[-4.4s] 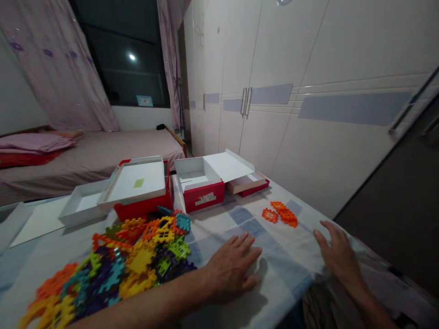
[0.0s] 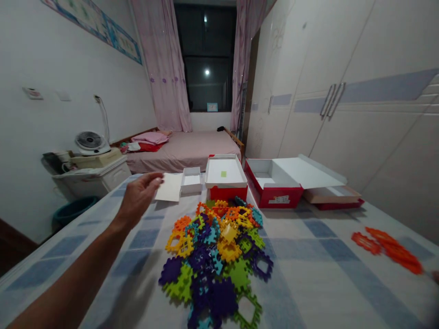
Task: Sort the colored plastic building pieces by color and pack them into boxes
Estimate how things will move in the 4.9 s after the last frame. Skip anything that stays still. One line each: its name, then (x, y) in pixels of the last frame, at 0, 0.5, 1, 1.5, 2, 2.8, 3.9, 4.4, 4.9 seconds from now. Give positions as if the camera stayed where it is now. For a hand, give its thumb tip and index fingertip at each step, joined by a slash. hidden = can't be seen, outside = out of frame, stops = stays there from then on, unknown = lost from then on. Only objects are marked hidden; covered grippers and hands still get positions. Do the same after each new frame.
orange gear-edged frame piece: (366, 242) (366, 242) (366, 242) (352, 233) (336, 222) stops
bunch of orange building pieces: hidden hidden hidden hidden hidden (267, 206) (266, 220) (260, 221) (256, 216)

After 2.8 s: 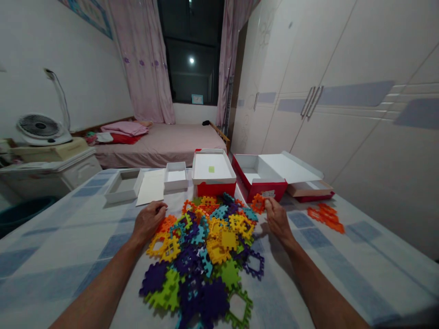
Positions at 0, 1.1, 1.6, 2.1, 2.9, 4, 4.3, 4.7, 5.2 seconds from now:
bunch of orange building pieces: (258, 203) (255, 216) (251, 218) (246, 213) (240, 206) (319, 213) (319, 213) hidden hidden
bunch of orange building pieces: hidden hidden hidden hidden hidden hidden hidden (234, 202) (215, 205)
right hand: (265, 200)/(259, 205) (263, 213)/(266, 217) (252, 218)/(254, 220) unknown

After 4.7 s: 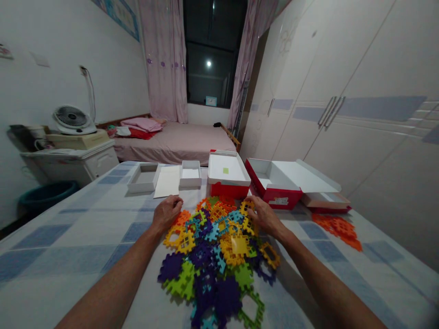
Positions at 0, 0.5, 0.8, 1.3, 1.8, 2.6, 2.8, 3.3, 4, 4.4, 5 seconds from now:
bunch of orange building pieces: (248, 205) (231, 205) (223, 204) (224, 205) (248, 200) (229, 215) (227, 216) (277, 219) (336, 226) (336, 226) hidden
right hand: (251, 210)/(244, 202) (236, 209)/(230, 205) (227, 214)/(223, 196) (228, 214)/(223, 201) (249, 204)/(249, 202) (230, 212)/(226, 212) (228, 215)/(225, 214) (274, 217)/(273, 218) (263, 210)/(257, 206) (229, 206)/(229, 205) (203, 201)/(204, 201)

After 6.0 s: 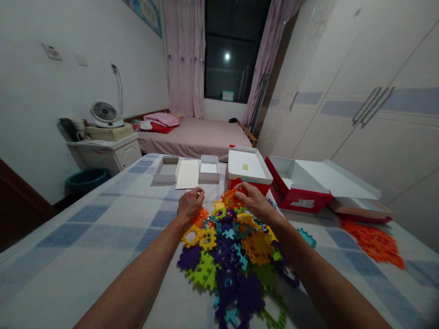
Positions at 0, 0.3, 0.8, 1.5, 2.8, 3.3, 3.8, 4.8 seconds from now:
bunch of orange building pieces: (231, 198) (210, 213) (247, 198) hidden (373, 236) (373, 236) hidden hidden
bunch of orange building pieces: (201, 218) (201, 218) (201, 218) (201, 218) (206, 216) (220, 217) (223, 224) (247, 225)
teal square building piece: (307, 238) (307, 238) (307, 238) (307, 238) (307, 237) (297, 222) (303, 226) (301, 228)
teal gear-edged building piece: hidden hidden hidden (348, 239) (311, 235) (298, 219) (304, 224) (302, 226)
left hand: (202, 193)/(204, 194) (198, 190)/(200, 190) (205, 196)/(207, 196) (209, 200)/(209, 201) (216, 206)/(214, 204) (224, 226)/(227, 212) (222, 230)/(223, 219) (244, 218)/(246, 211)
right hand: (235, 194)/(233, 193) (211, 208)/(210, 210) (246, 195)/(244, 194) unknown

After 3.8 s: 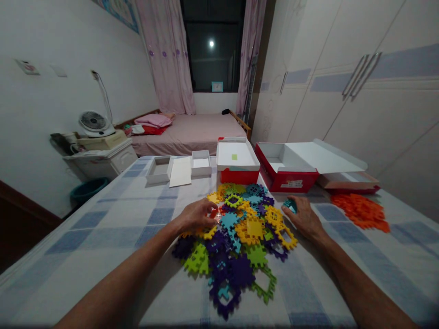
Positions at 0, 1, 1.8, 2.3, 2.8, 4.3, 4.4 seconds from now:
bunch of orange building pieces: (213, 213) (234, 211) (220, 197) (260, 206) hidden (348, 204) (348, 204)
teal gear-edged building piece: hidden hidden (263, 196) (263, 196) (263, 196) (253, 188) (254, 187)
left hand: (215, 219)/(215, 209) (234, 205)/(237, 199) (227, 198)/(228, 192) (254, 187)/(258, 196) (215, 195)/(216, 197) (221, 202)/(223, 195) (230, 210)/(233, 203)
right hand: (286, 207)/(286, 199) (289, 206)/(286, 200) (292, 199)/(292, 190) (254, 207)/(255, 187) unknown

